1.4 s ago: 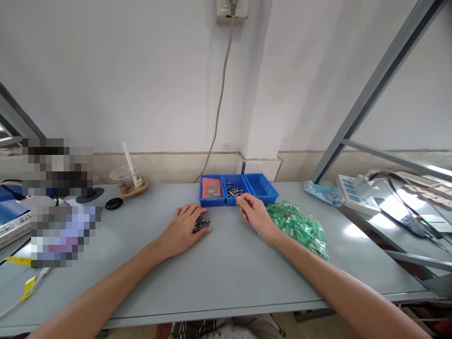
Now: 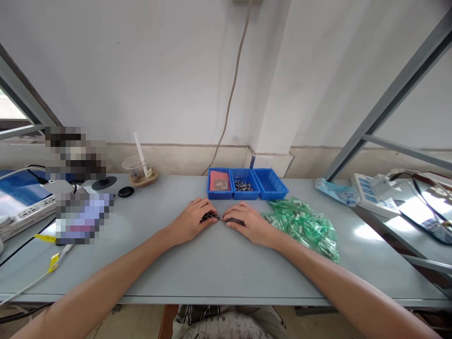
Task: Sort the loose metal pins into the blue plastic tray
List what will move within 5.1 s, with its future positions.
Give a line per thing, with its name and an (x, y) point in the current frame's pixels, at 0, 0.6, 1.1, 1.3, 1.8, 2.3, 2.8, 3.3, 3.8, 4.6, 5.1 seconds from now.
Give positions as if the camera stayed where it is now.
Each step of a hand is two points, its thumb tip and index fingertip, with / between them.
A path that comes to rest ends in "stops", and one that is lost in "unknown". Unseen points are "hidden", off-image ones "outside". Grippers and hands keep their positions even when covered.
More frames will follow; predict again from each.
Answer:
small silver metal pin: hidden (222, 220) (225, 219) (225, 218) (229, 211) (232, 205) (239, 200) (245, 195) (246, 191) (245, 197) (240, 200)
left hand: (217, 218)/(216, 217) (217, 219)/(218, 217) (217, 219)/(218, 217) (217, 219)/(218, 217) (217, 218)/(221, 218) (216, 219)/(220, 217) (216, 220)/(218, 214) (217, 228)/(219, 214) (217, 228)/(217, 216) (218, 224)/(201, 223) (207, 213)/(193, 227)
right hand: (228, 223)/(221, 223) (228, 224)/(223, 225) (229, 223)/(229, 223) (230, 220)/(228, 220) (236, 213)/(233, 214) (237, 209)/(231, 207) (242, 199)/(241, 206) (244, 197)/(245, 204) (246, 197)/(243, 197) (245, 200)/(246, 206) (243, 203)/(242, 208)

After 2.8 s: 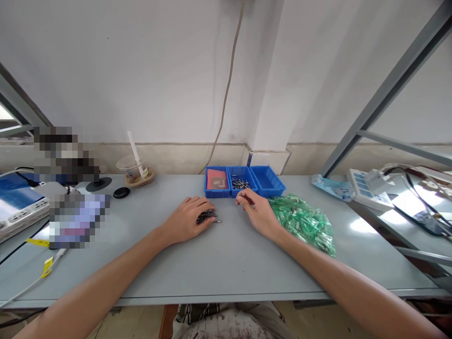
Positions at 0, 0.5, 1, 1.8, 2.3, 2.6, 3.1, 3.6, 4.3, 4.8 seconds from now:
small silver metal pin: (237, 198) (242, 192) (243, 189) (242, 195) (237, 198) (237, 198) (236, 196) (234, 202) hidden hidden
left hand: (213, 219)/(215, 213) (215, 227)/(217, 212) (215, 227)/(215, 214) (215, 222)/(199, 222) (204, 212)/(190, 226) (203, 208)/(189, 223) (208, 209)/(206, 210) (215, 229)/(216, 210) (215, 225)/(216, 213) (211, 220)/(211, 215)
right hand: (240, 197)/(238, 204) (241, 195)/(242, 202) (244, 195)/(240, 194) (242, 198)/(244, 203) (240, 201)/(239, 206) (241, 200)/(238, 205) (241, 200)/(237, 199) (237, 204)/(238, 206) (247, 187)/(241, 186) (226, 226)/(219, 227)

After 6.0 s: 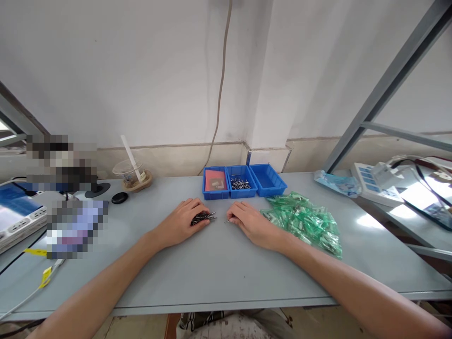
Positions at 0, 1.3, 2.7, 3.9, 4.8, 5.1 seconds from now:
small silver metal pin: (227, 221) (234, 199) (234, 200) (233, 197) hidden hidden
right hand: (233, 217)/(230, 222) (238, 203)/(238, 203) (236, 204)/(240, 205) (237, 200)/(240, 204) (225, 234)/(213, 226) (226, 231)/(217, 227)

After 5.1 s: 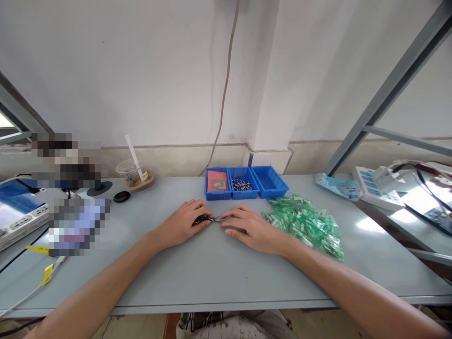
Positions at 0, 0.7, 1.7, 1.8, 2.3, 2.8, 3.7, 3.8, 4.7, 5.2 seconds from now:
small silver metal pin: hidden (221, 220) (230, 218) (230, 213) (234, 203) (237, 204) (237, 205) (237, 206) (236, 201) (235, 200)
left hand: (210, 221)/(211, 220) (208, 220)/(208, 220) (208, 220)/(208, 219) (208, 220)/(209, 219) (207, 219)/(208, 219) (208, 214)/(208, 217) (204, 208)/(203, 211) stops
right hand: (228, 232)/(219, 228) (229, 229)/(220, 228) (237, 214)/(234, 220) (238, 210)/(235, 216) (243, 205)/(239, 207) (243, 205)/(240, 206) (242, 207)/(240, 208) (242, 207)/(240, 208) (243, 204)/(241, 204) (243, 203)/(238, 199)

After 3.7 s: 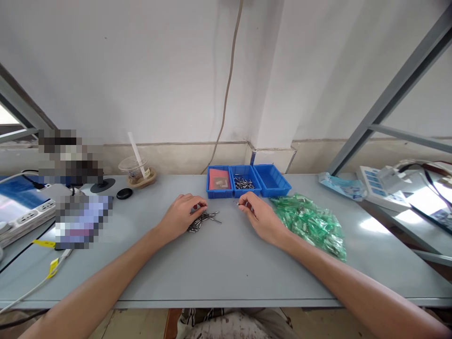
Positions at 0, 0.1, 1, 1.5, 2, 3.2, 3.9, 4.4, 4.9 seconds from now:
small silver metal pin: (239, 203) (239, 204) (238, 199) (237, 199) (238, 198) (242, 194) (243, 193) (236, 198) hidden
right hand: (244, 206)/(242, 207) (244, 205)/(241, 207) (245, 203)/(243, 203) (245, 201)/(240, 198) (245, 199)/(243, 202) (244, 197)/(242, 202) (245, 194)/(243, 201) (241, 201)/(245, 207) (251, 188)/(243, 189)

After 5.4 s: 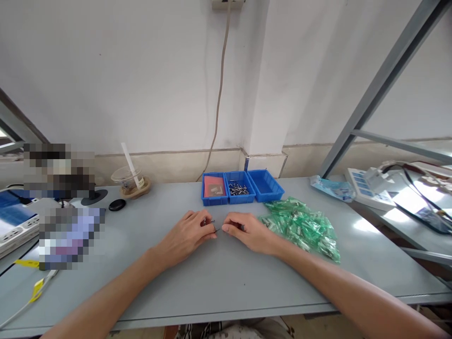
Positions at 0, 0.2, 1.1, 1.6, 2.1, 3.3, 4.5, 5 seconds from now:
small silver metal pin: hidden hidden (217, 225) (226, 210) (233, 200) (239, 199) (240, 198) hidden
left hand: (214, 233)/(211, 236) (216, 234)/(213, 236) (215, 232)/(214, 224) (211, 231)/(210, 223) (210, 228)/(208, 229) (207, 226)/(208, 227) stops
right hand: (223, 226)/(226, 234) (223, 228)/(226, 238) (224, 227)/(224, 228) (232, 211)/(233, 213) (239, 202)/(239, 208) (240, 200)/(240, 205) (242, 198)/(240, 202) (238, 203)/(244, 206)

